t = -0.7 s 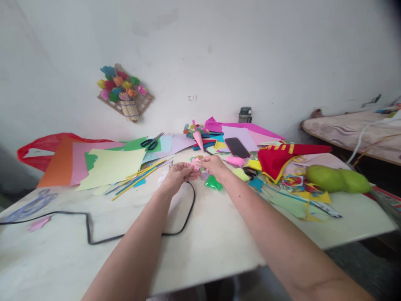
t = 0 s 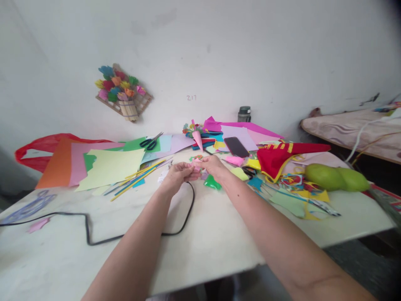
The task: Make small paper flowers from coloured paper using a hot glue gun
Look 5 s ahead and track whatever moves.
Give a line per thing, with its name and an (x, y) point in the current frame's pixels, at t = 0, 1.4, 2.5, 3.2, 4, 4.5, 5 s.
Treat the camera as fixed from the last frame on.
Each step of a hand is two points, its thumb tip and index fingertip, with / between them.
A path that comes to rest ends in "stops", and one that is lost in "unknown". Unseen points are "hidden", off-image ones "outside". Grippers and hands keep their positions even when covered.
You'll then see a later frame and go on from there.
small pink flower with yellow centre: (196, 168) (191, 166) (192, 164) (192, 166) (191, 165) stops
left hand: (196, 168)/(194, 168) (191, 160)/(187, 166) (189, 158)/(189, 167) (193, 161)/(191, 168) (191, 159)/(189, 167) stops

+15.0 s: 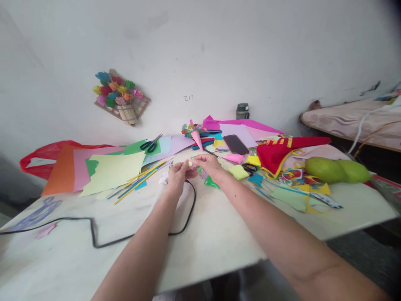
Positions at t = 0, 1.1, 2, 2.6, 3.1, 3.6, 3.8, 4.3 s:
small pink flower with yellow centre: (190, 164) (192, 164) (192, 163) (193, 163) (212, 154) (209, 159) stops
right hand: (193, 161)/(193, 162) (191, 161)/(190, 161) (194, 157)/(194, 161) (195, 158)/(198, 161) (214, 150)/(216, 153) unknown

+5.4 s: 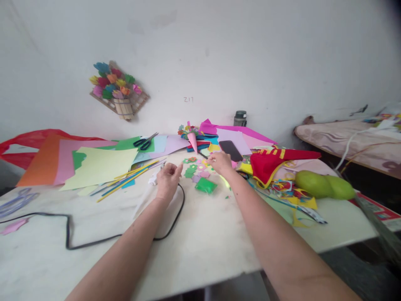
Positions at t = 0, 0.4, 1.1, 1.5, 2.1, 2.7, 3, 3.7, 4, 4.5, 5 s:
bright yellow clay packet: (246, 168) (246, 168) hidden hidden (242, 145) (190, 166) (188, 169) (188, 175) (184, 171) stops
left hand: (182, 165)/(178, 174) (181, 164)/(182, 170) (184, 165)/(183, 179) (191, 169)/(187, 181) (187, 168)/(183, 173) (192, 169)/(188, 165) (190, 169)/(188, 169) (184, 165)/(186, 170) (181, 163)/(184, 167) (182, 165)/(184, 160) (188, 173)/(189, 160)
right hand: (208, 160)/(209, 163) (209, 160)/(212, 164) (238, 166)/(239, 160) (241, 172)/(241, 162) (242, 149)/(245, 140) (189, 158)/(192, 155) (193, 156)/(194, 158) (188, 158)/(190, 162) (194, 152)/(197, 158) (188, 161)/(186, 166) (190, 165)/(186, 165)

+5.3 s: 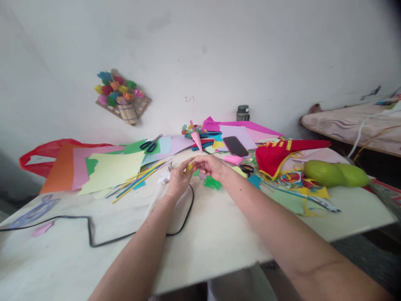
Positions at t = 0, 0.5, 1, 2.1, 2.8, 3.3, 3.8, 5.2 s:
right hand: (196, 161)/(193, 164) (196, 163)/(194, 166) (194, 164)/(193, 169) (197, 166)/(199, 169) (194, 165)/(194, 163) (195, 168)/(194, 167) (195, 169)/(193, 169) (197, 173)/(194, 172)

